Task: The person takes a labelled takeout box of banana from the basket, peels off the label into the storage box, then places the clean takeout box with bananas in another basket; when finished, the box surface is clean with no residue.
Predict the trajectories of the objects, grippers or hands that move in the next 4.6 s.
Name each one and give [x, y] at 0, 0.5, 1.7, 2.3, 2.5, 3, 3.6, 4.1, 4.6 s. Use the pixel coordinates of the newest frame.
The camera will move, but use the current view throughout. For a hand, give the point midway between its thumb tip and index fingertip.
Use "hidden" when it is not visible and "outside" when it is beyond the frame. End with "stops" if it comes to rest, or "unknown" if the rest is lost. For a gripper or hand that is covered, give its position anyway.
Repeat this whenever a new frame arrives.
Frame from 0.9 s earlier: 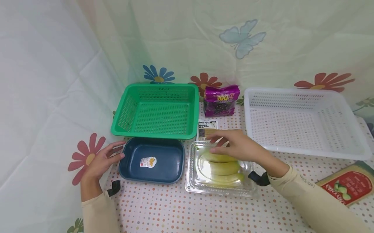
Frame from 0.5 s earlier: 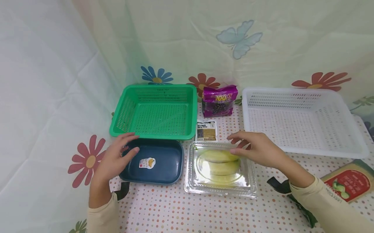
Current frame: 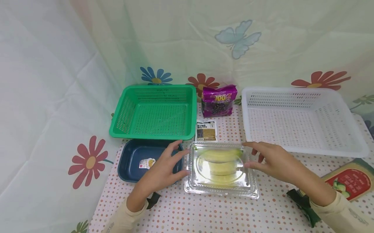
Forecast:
clear plastic takeout box of bananas: [220, 168] [220, 168] [221, 169] [220, 169] [220, 168] [218, 167] [216, 166] [207, 156] [187, 141]
left hand: [197, 161] [209, 166] [205, 162] [205, 163] [205, 162] [202, 159] [198, 159] [187, 149] [171, 132]
right hand: [251, 155] [251, 164] [250, 167] [251, 166] [251, 166] [251, 165] [250, 161] [241, 152] [222, 134]

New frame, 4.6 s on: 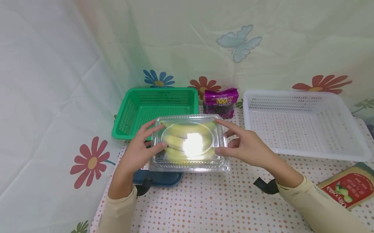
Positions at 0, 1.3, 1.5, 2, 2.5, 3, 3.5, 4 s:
clear plastic takeout box of bananas: [189, 142] [160, 113] [159, 113] [158, 116] stops
left hand: [173, 134] [144, 107] stops
right hand: [223, 136] [190, 105] [188, 105] [182, 109] stops

